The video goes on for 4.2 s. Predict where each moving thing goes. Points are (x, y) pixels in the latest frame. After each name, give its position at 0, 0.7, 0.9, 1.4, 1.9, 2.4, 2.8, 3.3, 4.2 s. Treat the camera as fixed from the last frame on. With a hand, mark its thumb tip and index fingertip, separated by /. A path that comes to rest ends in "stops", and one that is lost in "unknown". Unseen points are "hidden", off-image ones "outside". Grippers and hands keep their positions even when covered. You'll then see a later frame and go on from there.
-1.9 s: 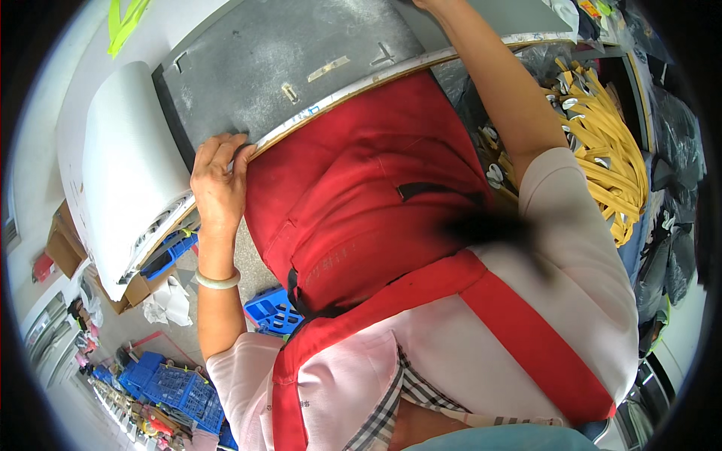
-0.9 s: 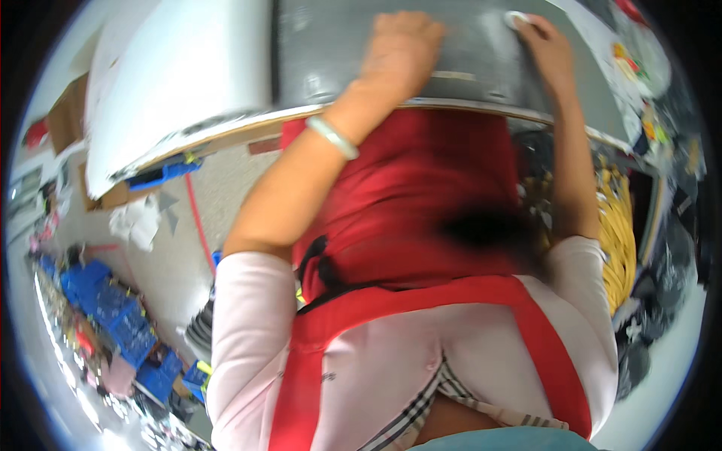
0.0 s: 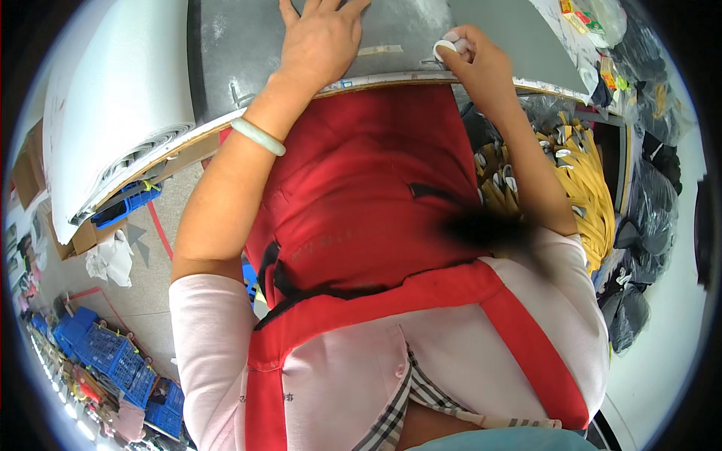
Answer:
round white chalk: (444, 50) outside outside outside outside outside outside (254, 96) outside
left hand: (355, 20)/(359, 2) (358, 28)/(360, 8) (360, 28)/(361, 7) (359, 26)/(364, 5) (369, 31)/(369, 4) (374, 27)/(370, 4) (377, 27)/(373, 2) (380, 30)/(373, 0) (385, 20)/(376, 0)
right hand: (440, 48)/(448, 41) outside outside outside outside outside outside (250, 85)/(252, 79) outside

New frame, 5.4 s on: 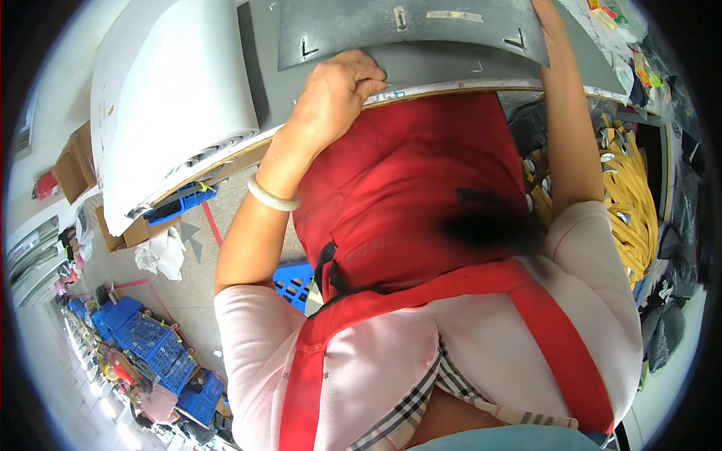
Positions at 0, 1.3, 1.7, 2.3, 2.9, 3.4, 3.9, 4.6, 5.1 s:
dark gray slotted template: (412, 14) outside outside (385, 33) (377, 42) (376, 47) (378, 49) stops
round white chalk: hidden (556, 3) (554, 7) outside hidden hidden hidden hidden hidden
gray sheet with white backing: (423, 65) (339, 14) (179, 94) (188, 93) stops
left hand: (381, 89)/(379, 77) outside (105, 183)/(101, 187) (275, 116)/(273, 107) (316, 114)/(312, 95) (316, 113)/(309, 101) (317, 112)/(310, 102) (309, 113)/(303, 105) (308, 112)/(303, 103)
right hand: outside (559, 6)/outside (555, 9)/(527, 3) outside outside outside outside outside outside/(483, 1)

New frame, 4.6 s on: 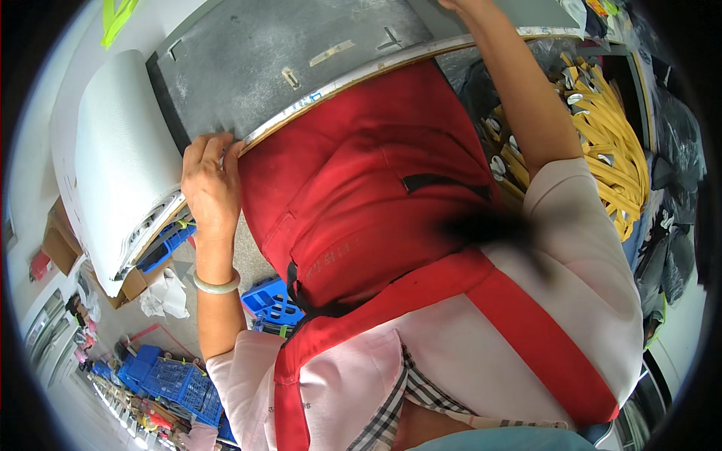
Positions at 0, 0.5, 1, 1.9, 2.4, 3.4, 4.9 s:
round white chalk: hidden hidden hidden hidden outside (405, 27) outside
left hand: (235, 144)/(226, 139) (234, 144)/(226, 137) (235, 144)/(226, 138) (234, 143)/(225, 137) (316, 38)/(317, 33) (315, 32)/(312, 14) (316, 41)/(316, 19)
right hand: outside outside outside outside outside (402, 24)/(406, 16) outside

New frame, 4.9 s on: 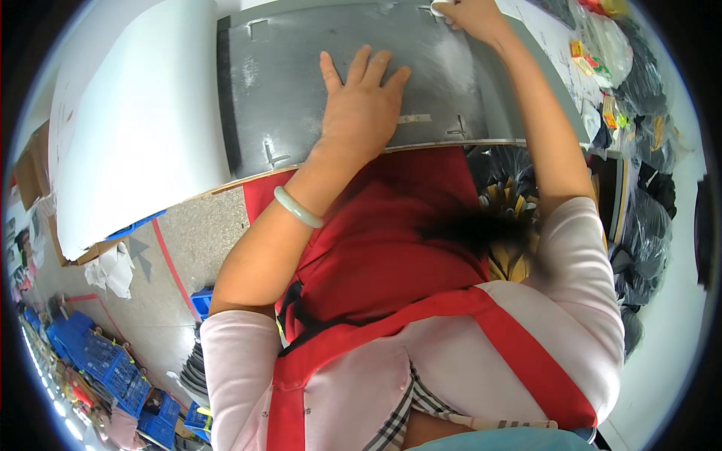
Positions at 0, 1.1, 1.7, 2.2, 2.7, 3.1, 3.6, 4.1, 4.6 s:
dark gray slotted template: (355, 81) (355, 81) (355, 81) (355, 81) (355, 81) (355, 81) (345, 69) (307, 39) (371, 57)
round white chalk: (438, 9) (269, 25) (285, 140) (286, 138) (481, 43) (480, 45) (432, 6) (236, 40) (478, 8)
left hand: (393, 91)/(401, 70) (409, 94)/(407, 71) (421, 95)/(415, 67) (420, 89)/(420, 57) (407, 88)/(411, 68) (398, 85)/(402, 66) (388, 78)/(384, 47) (338, 48)/(326, 22) (394, 92)/(398, 67)
right hand: (436, 6)/(438, 3) (264, 15)/(276, 13) (280, 130)/(282, 121) (295, 139)/(303, 107) (475, 40)/(476, 44) (477, 42)/(476, 48) (440, 17)/(437, 11) (241, 165)/(237, 142) (487, 5)/(481, 17)

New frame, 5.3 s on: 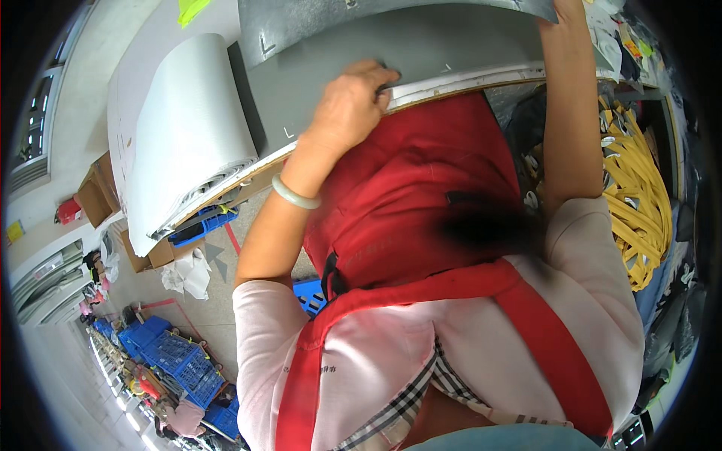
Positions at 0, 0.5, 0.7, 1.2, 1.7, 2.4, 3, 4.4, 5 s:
dark gray slotted template: (389, 6) outside outside outside outside (381, 29) (376, 45) (382, 43) (382, 43)
round white chalk: hidden hidden hidden hidden hidden outside outside (454, 11) (454, 11)
gray sheet with white backing: (417, 47) (414, 32) (413, 31) (403, 30) (323, 32) (183, 132) (196, 116) stops
white wipe: hidden hidden hidden hidden hidden hidden hidden (626, 111) (549, 126)
left hand: (391, 91)/(392, 76) (412, 88)/(409, 73) (423, 84)/(426, 70) (482, 60)/(478, 54) outside (149, 217)/(141, 222) (193, 226)/(194, 223) (423, 148)/(431, 140) (526, 82)/(547, 104)

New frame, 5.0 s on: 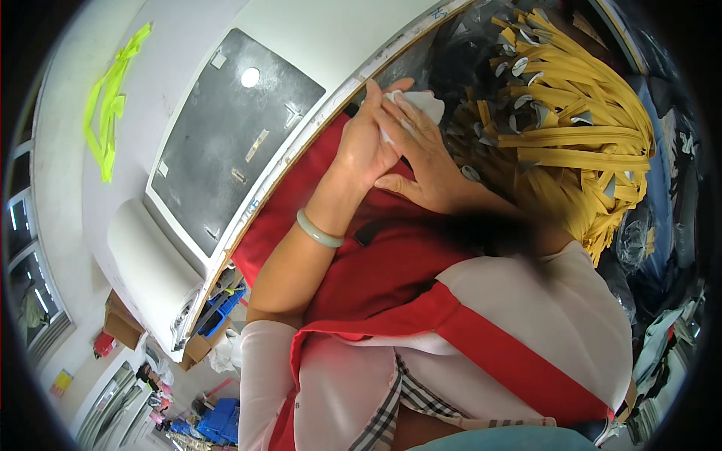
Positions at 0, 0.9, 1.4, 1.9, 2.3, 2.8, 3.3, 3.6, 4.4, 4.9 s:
white wipe: (417, 110) (418, 118) (435, 141) (395, 117) (383, 121) (436, 72) outside outside hidden hidden
left hand: (367, 82)/(410, 82) (419, 106)/(427, 103) (432, 136)/(433, 128) (364, 95)/(384, 88) (378, 87)/(388, 93) (395, 117)/(413, 113) (395, 137)/(406, 133) (394, 139)/(405, 134) (314, 210)/(319, 201) (281, 262)/(282, 256)
right hand: (379, 179)/(377, 112) (410, 173)/(399, 169) (415, 105)/(393, 73) (402, 146)/(391, 119) (393, 169)/(388, 133) (436, 59)/(433, 55) outside outside (265, 87)/(276, 110) (187, 273)/(190, 270)

